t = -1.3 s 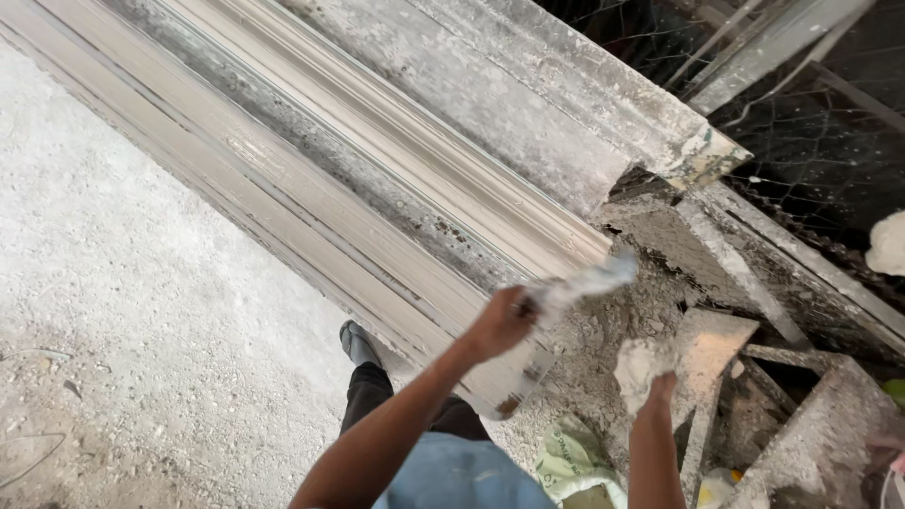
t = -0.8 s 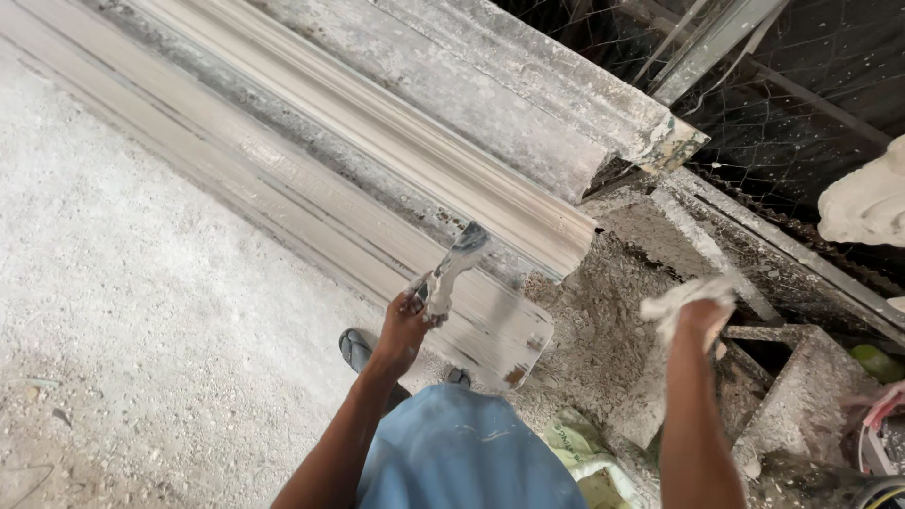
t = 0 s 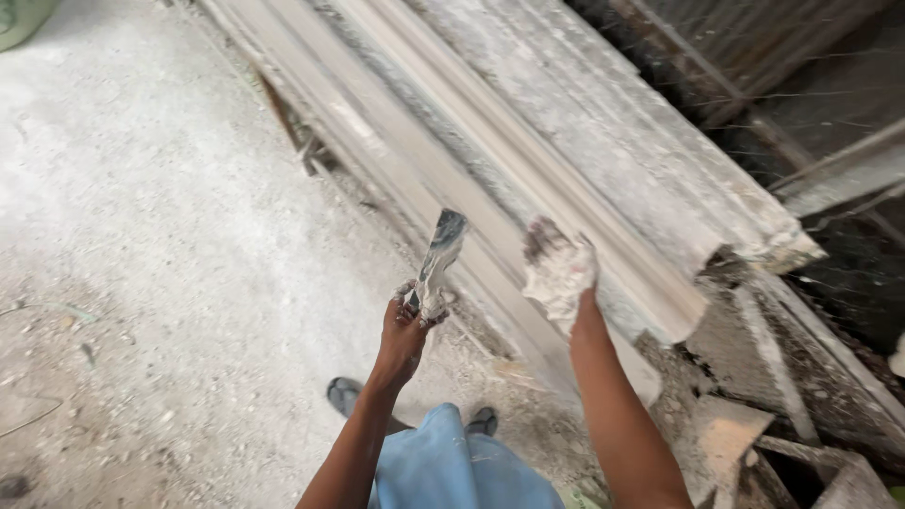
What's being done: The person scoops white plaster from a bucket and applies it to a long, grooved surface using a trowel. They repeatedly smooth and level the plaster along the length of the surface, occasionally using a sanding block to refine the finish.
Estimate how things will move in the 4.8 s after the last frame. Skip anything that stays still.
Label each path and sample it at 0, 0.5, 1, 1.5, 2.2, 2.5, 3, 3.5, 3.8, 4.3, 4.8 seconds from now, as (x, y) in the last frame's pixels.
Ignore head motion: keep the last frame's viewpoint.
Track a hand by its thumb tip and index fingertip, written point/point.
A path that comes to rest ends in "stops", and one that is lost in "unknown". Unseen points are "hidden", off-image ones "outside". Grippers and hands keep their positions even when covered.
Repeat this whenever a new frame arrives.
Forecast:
plaster-coated metal putty knife: (438, 257) (190, 162) (162, 85) (127, 15) outside outside outside outside outside outside outside
left hand: (434, 305)/(421, 280) (215, 214)/(184, 184) (177, 127)/(159, 112) (145, 53)/(143, 42) outside outside outside outside outside outside outside
right hand: (576, 233)/(544, 223) (286, 148)/(255, 155) (191, 81)/(182, 93) (142, 38)/(155, 44) outside outside outside outside outside outside outside

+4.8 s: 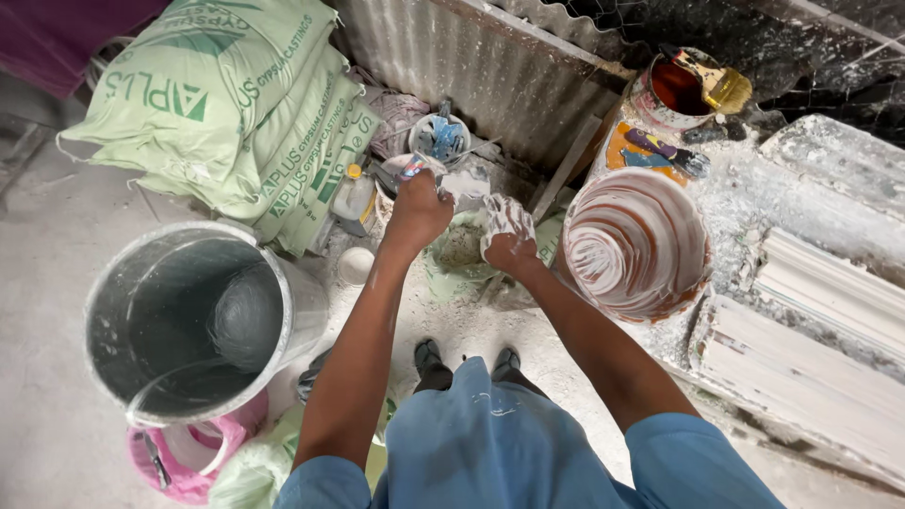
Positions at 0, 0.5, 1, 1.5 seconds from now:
plaster-coated metal putty knife: (455, 185) (461, 167) (667, 201) (718, 305)
left hand: (449, 198)/(434, 191) (441, 179)/(433, 174) (607, 270)/(615, 234) (678, 342)/(671, 322)
right hand: (486, 237)/(490, 203) (500, 225)/(502, 209) (648, 399)/(620, 379) outside/(731, 506)

